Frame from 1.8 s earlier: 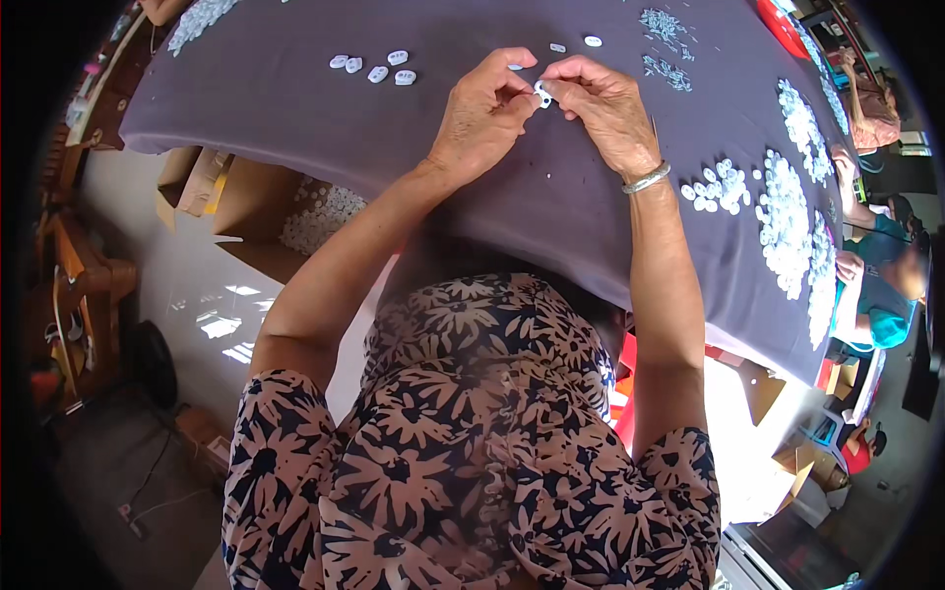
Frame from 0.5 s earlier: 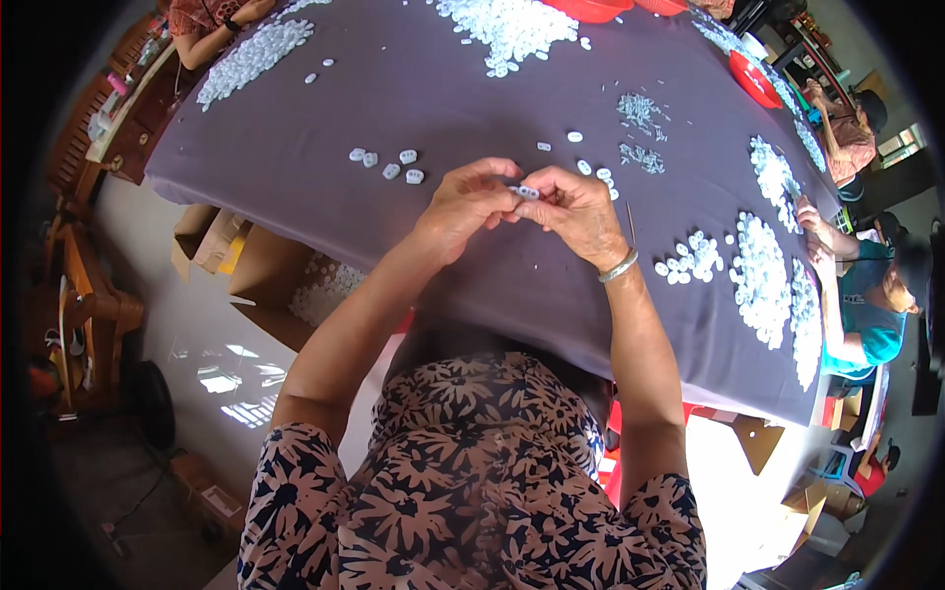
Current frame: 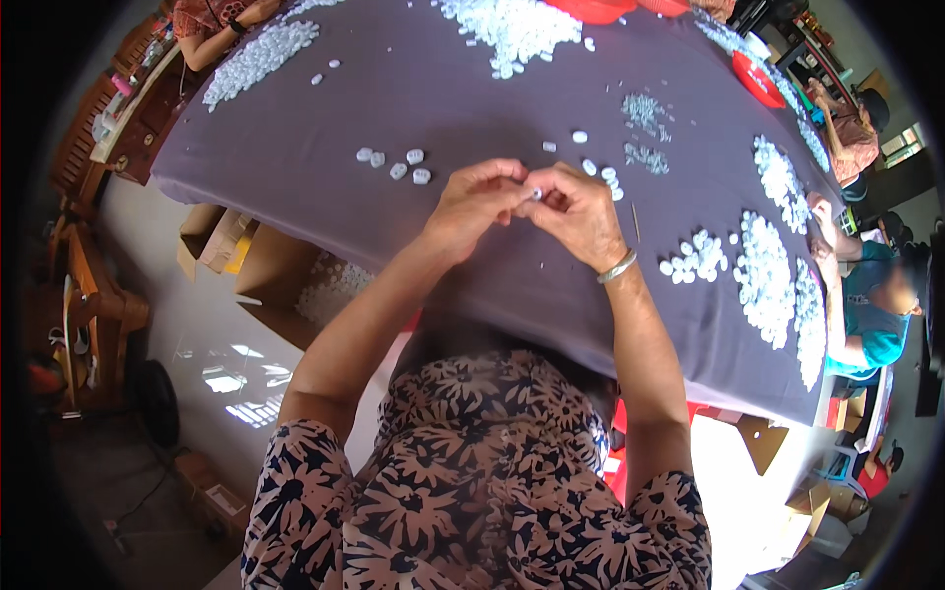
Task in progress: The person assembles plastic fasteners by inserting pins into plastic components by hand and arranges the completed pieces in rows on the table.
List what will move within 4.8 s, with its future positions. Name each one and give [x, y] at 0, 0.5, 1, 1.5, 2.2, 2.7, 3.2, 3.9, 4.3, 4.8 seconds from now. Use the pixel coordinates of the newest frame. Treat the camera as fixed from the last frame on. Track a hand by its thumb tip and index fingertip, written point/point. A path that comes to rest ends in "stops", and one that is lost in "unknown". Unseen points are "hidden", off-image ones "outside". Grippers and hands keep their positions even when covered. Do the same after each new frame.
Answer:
white plastic fastener piece: hidden hidden hidden hidden hidden [538, 184] [513, 203] [536, 183] [532, 184] [540, 188]
left hand: [528, 188]/[530, 179] [528, 184]/[538, 167] [520, 187]/[541, 172] [498, 164]/[502, 160] [500, 151]/[494, 156] [520, 169]/[521, 160] [489, 170]/[501, 145] [516, 178]/[522, 152] [529, 185]/[527, 152] [531, 182]/[546, 166]
right hand: [526, 207]/[529, 186] [517, 204]/[540, 187] [513, 204]/[536, 192] [601, 146]/[599, 157] [575, 169]/[578, 168] [550, 190]/[555, 181] [548, 192]/[546, 185] [538, 184]/[540, 180] [542, 179]/[536, 176] [550, 185]/[530, 176]

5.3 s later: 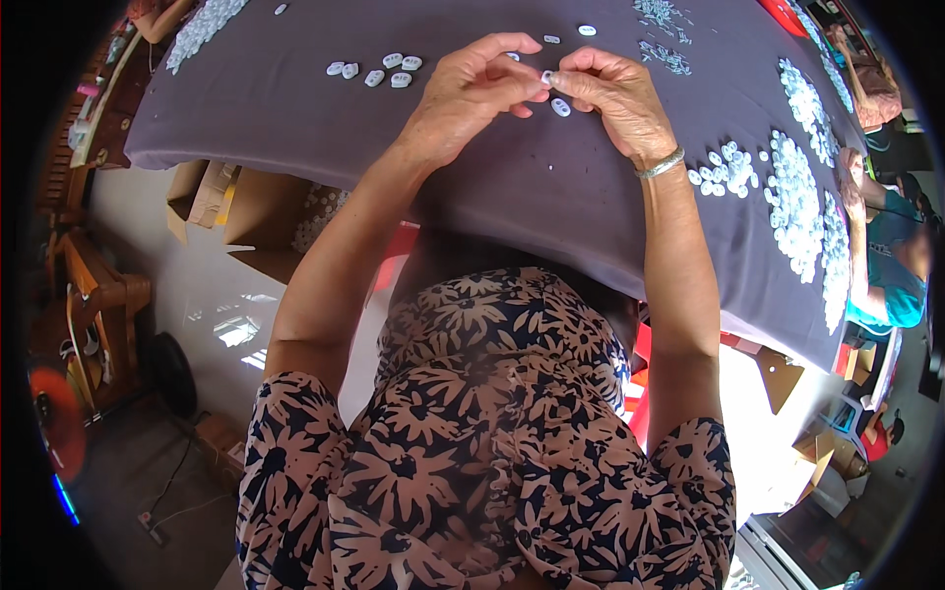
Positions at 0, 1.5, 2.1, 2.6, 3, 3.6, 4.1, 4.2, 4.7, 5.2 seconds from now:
white plastic fastener piece: [548, 78] [518, 71] [494, 56] [496, 60] [494, 66] stops
pinch of small gray pins: hidden hidden hidden hidden [676, 51] [646, 108] [651, 136] stops
left hand: [535, 82]/[538, 54] [511, 71]/[507, 46] [493, 60]/[486, 33] [493, 62]/[487, 39] [491, 68]/[486, 44] [493, 70]/[488, 47] [491, 71]/[489, 47] [491, 70]/[489, 47] [494, 70]/[490, 47] [488, 74]/[488, 49]
right hand: [556, 75]/[554, 75] [576, 92]/[579, 90] [641, 54]/[647, 52] [589, 79]/[596, 69] [667, 54]/[674, 46] [648, 102]/[654, 101] [667, 107]/[663, 101] [669, 106]/[665, 103] [663, 99]/[662, 101] [673, 107]/[668, 109]

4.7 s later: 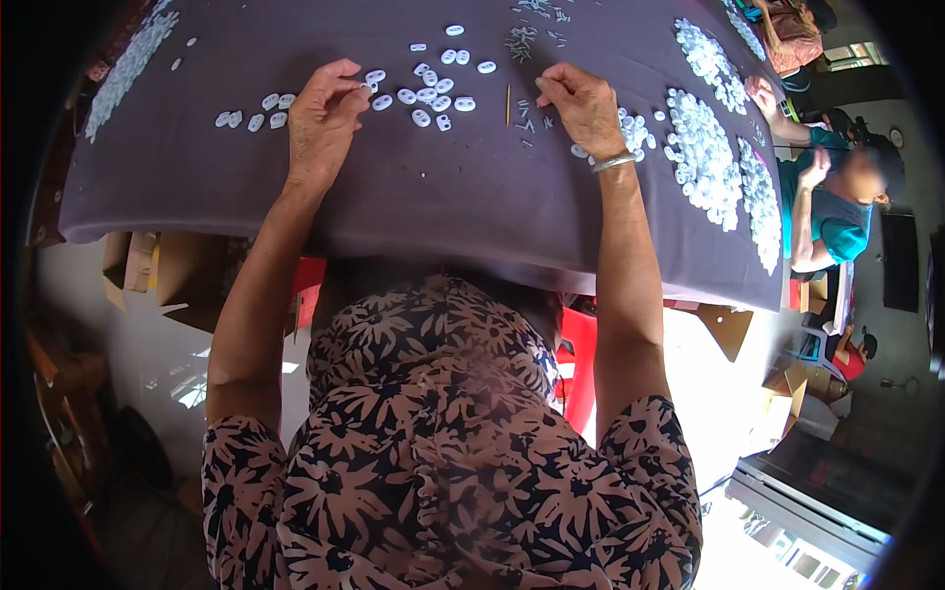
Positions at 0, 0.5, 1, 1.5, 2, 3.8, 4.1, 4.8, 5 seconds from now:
right hand: [541, 82]/[542, 83] [553, 88]/[548, 90] [552, 77]/[549, 79] [541, 89]/[540, 90] [561, 97]/[561, 97] [533, 106]/[543, 100] [551, 98]/[550, 92] [541, 107]/[541, 103] [540, 104]/[543, 100]

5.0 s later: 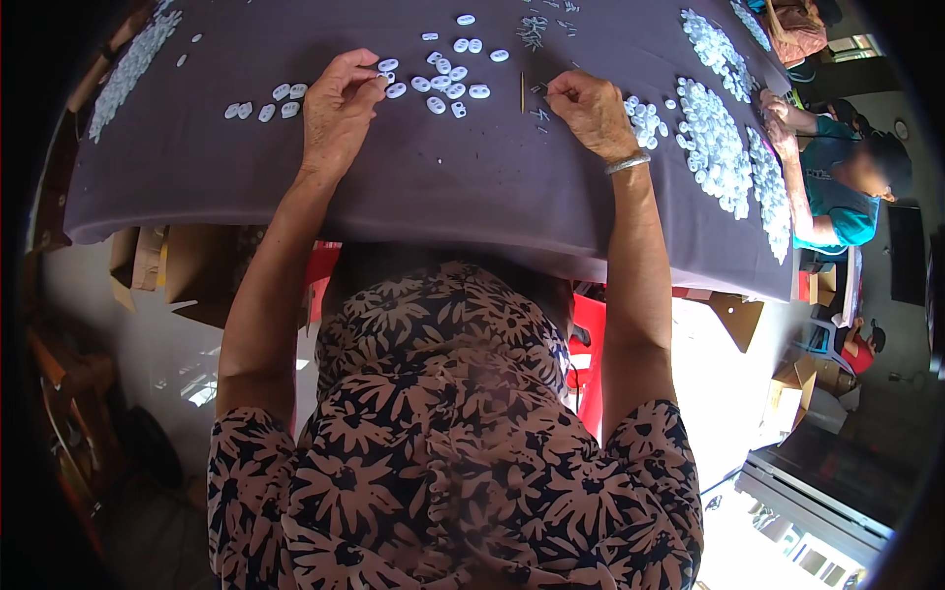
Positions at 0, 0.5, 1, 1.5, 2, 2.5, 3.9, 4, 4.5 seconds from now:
white plastic fastener piece: [388, 77] [424, 86] [502, 98] [490, 87] [485, 89] stops
left hand: [383, 80]/[378, 59] [425, 93]/[429, 72] [495, 94]/[498, 69] [482, 88]/[481, 59] [480, 89]/[477, 59] [480, 89]/[474, 62] [478, 94]/[483, 72] [478, 94]/[483, 71] [478, 88]/[479, 64]
right hand: [552, 93]/[554, 89] [550, 91]/[539, 79] [509, 97]/[501, 95] [512, 75]/[494, 99] [496, 87]/[487, 101] [493, 91]/[485, 98] [559, 88]/[562, 83] [557, 87]/[559, 81] [496, 94]/[500, 87]

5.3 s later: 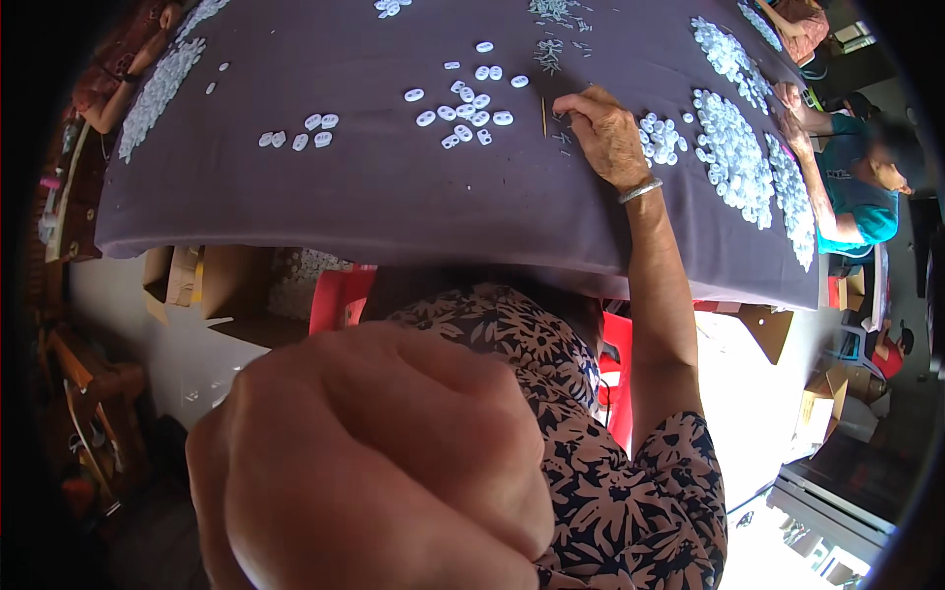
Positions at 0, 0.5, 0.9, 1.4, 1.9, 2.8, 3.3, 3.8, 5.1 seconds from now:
left hand: outside outside outside [263, 53]/outside [396, 106]/[394, 100] [448, 132]/[436, 99] [454, 136]/[445, 105] [461, 144]/[468, 116] [454, 138]/[421, 90]
right hand: [578, 114]/[562, 106] [584, 104]/[574, 89] [587, 108]/[579, 100] [570, 102]/[564, 91] [474, 123]/[468, 115] [472, 121]/[469, 121] [470, 127]/[468, 124] [476, 135]/[463, 130] [468, 134]/[466, 134]

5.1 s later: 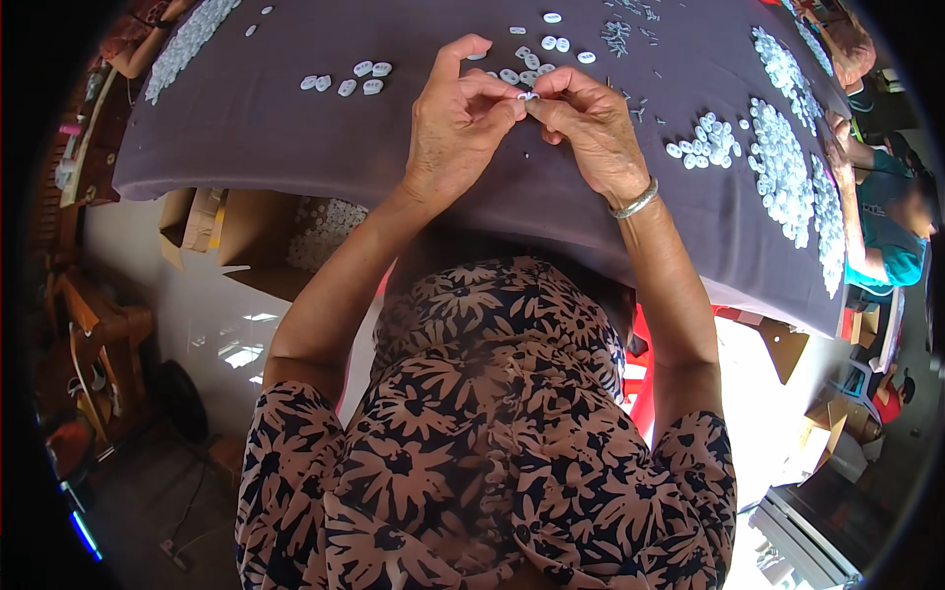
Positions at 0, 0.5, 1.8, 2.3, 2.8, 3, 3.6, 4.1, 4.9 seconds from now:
small gray pin: hidden hidden [621, 142] [547, 85] [529, 89] [528, 91] [523, 92] [515, 88] [524, 86]
left hand: [519, 103]/[490, 49] [508, 97]/[488, 46] [510, 98]/[497, 72] [516, 102]/[504, 67] [526, 101]/[510, 65] [526, 103]/[512, 64] [519, 102]/[516, 98] [512, 96]/[485, 82] [514, 97]/[491, 82]
right hand: [534, 102]/[532, 101] [524, 96]/[527, 94] [630, 138]/[635, 133] [552, 87]/[550, 87] [539, 83]/[532, 80] [538, 86]/[532, 82] [526, 90]/[524, 89] [519, 83]/[517, 85] [544, 72]/[529, 80]

